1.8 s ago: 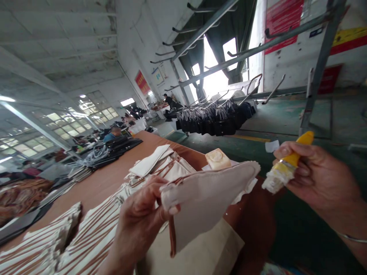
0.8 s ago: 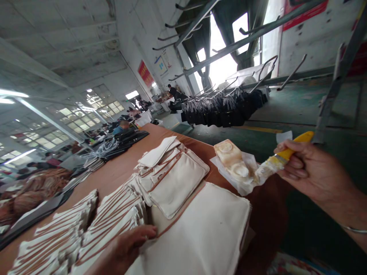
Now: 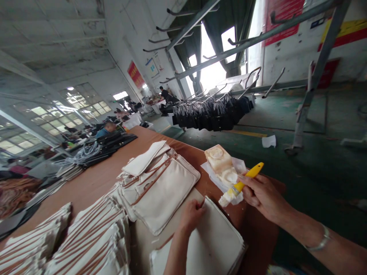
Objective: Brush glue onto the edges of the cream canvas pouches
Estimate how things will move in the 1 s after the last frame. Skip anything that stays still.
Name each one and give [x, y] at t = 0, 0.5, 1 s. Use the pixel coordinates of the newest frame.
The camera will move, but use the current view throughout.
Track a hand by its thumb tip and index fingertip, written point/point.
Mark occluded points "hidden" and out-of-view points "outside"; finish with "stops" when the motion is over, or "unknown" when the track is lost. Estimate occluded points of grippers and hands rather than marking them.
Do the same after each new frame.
yellow-handled glue brush: [241, 184] [227, 192] [232, 191]
cream canvas pouch with brown trim: [209, 243] [220, 251] [224, 252]
left hand: [203, 210]/[202, 212] [214, 223]/[214, 226] [218, 226]/[218, 229]
right hand: [240, 178]/[244, 185] [220, 191]/[225, 198] [225, 191]/[227, 199]

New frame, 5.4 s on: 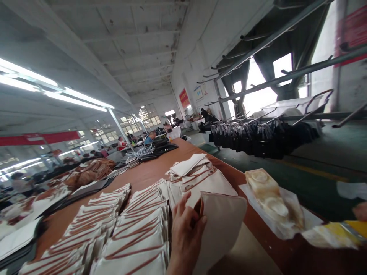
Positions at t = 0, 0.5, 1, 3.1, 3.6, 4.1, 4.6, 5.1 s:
yellow-handled glue brush: hidden [309, 204] [279, 202] [321, 234] outside [288, 196] [300, 216] [280, 209]
cream canvas pouch with brown trim: [218, 225] [251, 246] [263, 246] hidden hidden [245, 251] [251, 263] [258, 266]
left hand: [202, 219]/[199, 226] [232, 230]/[226, 222] [249, 223]/[252, 231] unknown

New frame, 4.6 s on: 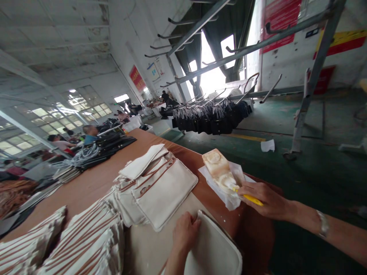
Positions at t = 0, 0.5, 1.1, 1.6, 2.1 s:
yellow-handled glue brush: [244, 194] [229, 198] [221, 207] [240, 201] [241, 222]
cream canvas pouch with brown trim: [211, 249] [216, 255] [221, 261] outside [222, 274]
left hand: [197, 222]/[194, 224] [202, 230]/[202, 230] [209, 238]/[207, 242] [213, 259]/[215, 257] outside/[219, 273]
right hand: [243, 199]/[240, 199] [222, 196]/[226, 200] [214, 205]/[218, 211] [235, 193]/[237, 200] [231, 223]/[240, 230]

